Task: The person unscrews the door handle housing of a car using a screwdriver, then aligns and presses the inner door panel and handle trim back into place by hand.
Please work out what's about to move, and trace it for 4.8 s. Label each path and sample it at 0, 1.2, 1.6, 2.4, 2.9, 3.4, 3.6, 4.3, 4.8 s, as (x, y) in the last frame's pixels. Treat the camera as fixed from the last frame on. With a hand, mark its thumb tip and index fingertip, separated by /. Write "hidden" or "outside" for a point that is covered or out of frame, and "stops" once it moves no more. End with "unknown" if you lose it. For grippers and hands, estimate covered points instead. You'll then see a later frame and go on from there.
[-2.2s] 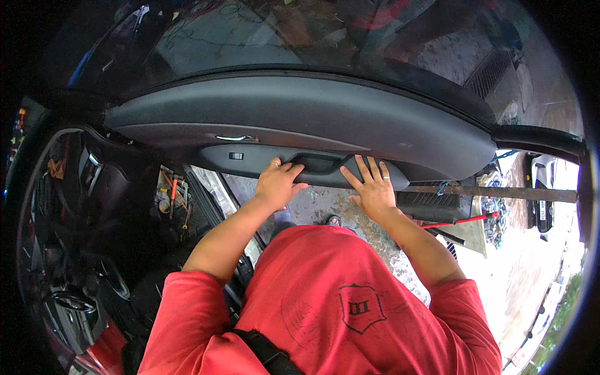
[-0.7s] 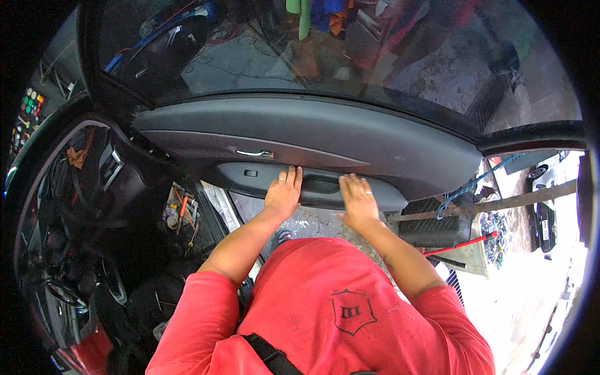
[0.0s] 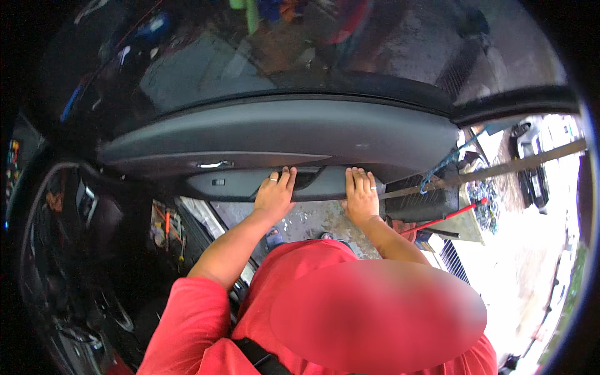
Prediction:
small roll of tape: hidden (292, 213) (292, 213) hidden hidden (219, 244) (227, 258) (234, 255) (240, 253)
left hand: (292, 204)/(292, 169) (283, 185)/(288, 200) (200, 200)/(218, 194) (198, 195)/(219, 186) (193, 186)/(218, 194) (208, 228)/(215, 232) (217, 243)/(222, 248) (237, 234)/(241, 237) (237, 231)/(239, 235)
right hand: (343, 202)/(350, 170) (370, 173)/(378, 178) (339, 206)/(344, 192) (272, 203)/(289, 184) (274, 201)/(295, 186) (324, 213)/(318, 188) (311, 212)/(306, 184) (298, 204)/(300, 186) (344, 199)/(345, 167)

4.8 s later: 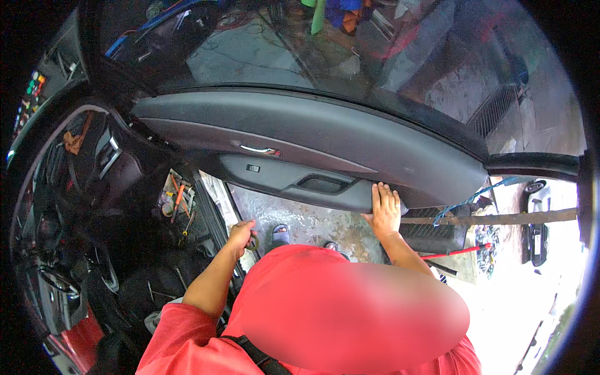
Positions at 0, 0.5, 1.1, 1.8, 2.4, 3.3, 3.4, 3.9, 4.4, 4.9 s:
small roll of tape: (252, 242) (294, 202) (329, 185) (329, 185) hidden hidden hidden hidden hidden hidden
left hand: (253, 220)/(254, 225) (287, 191)/(290, 185) (320, 210)/(316, 193) (318, 206)/(316, 186) (277, 232)/(274, 224) (253, 273)/(251, 276) (257, 277)/(256, 280) (305, 301)/(307, 303) (277, 305)/(276, 304) (183, 273)/(180, 273)
right hand: (365, 215)/(375, 184) (362, 219)/(375, 190) (396, 199)/(397, 199) (383, 228)/(399, 223) (323, 206)/(323, 183) (323, 202)/(325, 180) (321, 198)/(321, 177) (313, 200)/(304, 183) (317, 198)/(308, 183) (239, 241)/(230, 232)

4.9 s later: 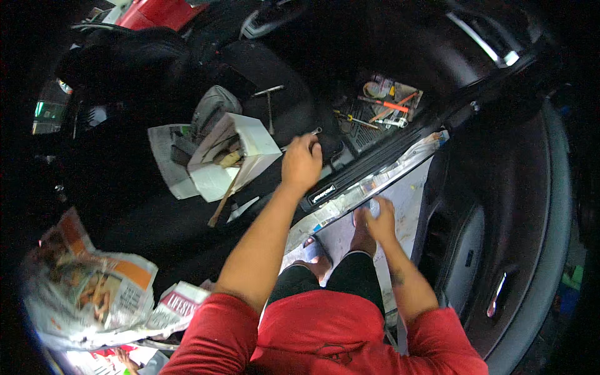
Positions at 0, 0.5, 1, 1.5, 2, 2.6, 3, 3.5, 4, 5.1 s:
black car door with grey inner panel: (506, 291) (506, 291) (506, 291) (506, 291) (506, 291) (506, 291) (506, 291) (492, 307) outside outside
metal T-handle socket wrench: (270, 108) (270, 108) (266, 106) (340, 167) (335, 239) (301, 272) (289, 294) (273, 329) (258, 338) (252, 343)
screwdriver with reddish-brown handle: hidden (362, 126) (361, 134) (382, 154) (337, 274) (297, 303) (278, 315) (265, 348) (255, 354) (253, 355)
left hand: (315, 148)/(313, 140) (308, 146)/(308, 141) (268, 111)/(257, 108) (350, 161)/(345, 179) (346, 238)/(342, 241) (312, 274)/(306, 276) (301, 297)/(295, 302) (284, 333)/(281, 332) (266, 342)/(263, 340) (258, 345)/(257, 345)
right hand: (366, 211)/(375, 197) (365, 142)/(362, 131) (367, 139)/(369, 135) (380, 158)/(374, 165) (336, 281)/(335, 261) (390, 291)/(392, 282) (378, 328)/(382, 318) (421, 328)/(441, 320) outside unknown

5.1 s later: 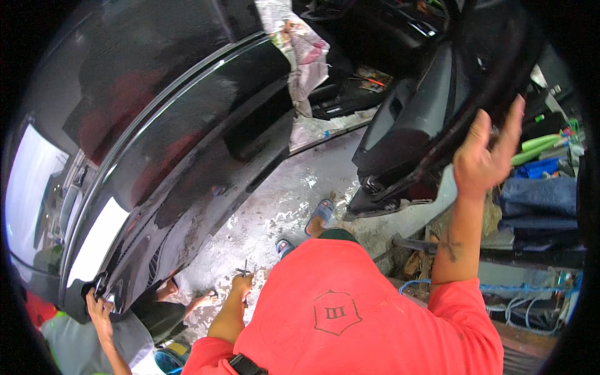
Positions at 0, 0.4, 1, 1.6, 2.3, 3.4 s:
black car door with grey inner panel: (441, 108) (360, 62) (389, 75) stops
metal T-handle socket wrench: (244, 274) (252, 295) (251, 280) (248, 281) (259, 302) (319, 317)
screwdriver with reddish-brown handle: (244, 292) (255, 315) hidden hidden hidden hidden
left hand: (253, 274)/(249, 279) (262, 293)/(259, 299) (260, 281)/(258, 287) (259, 281)/(256, 285) (267, 300)/(267, 306) (327, 309)/(326, 314)
right hand: (482, 110)/(516, 94) outside (367, 263)/(372, 257) (380, 254)/(383, 250) (373, 231)/(374, 225) (379, 124)/(379, 110)

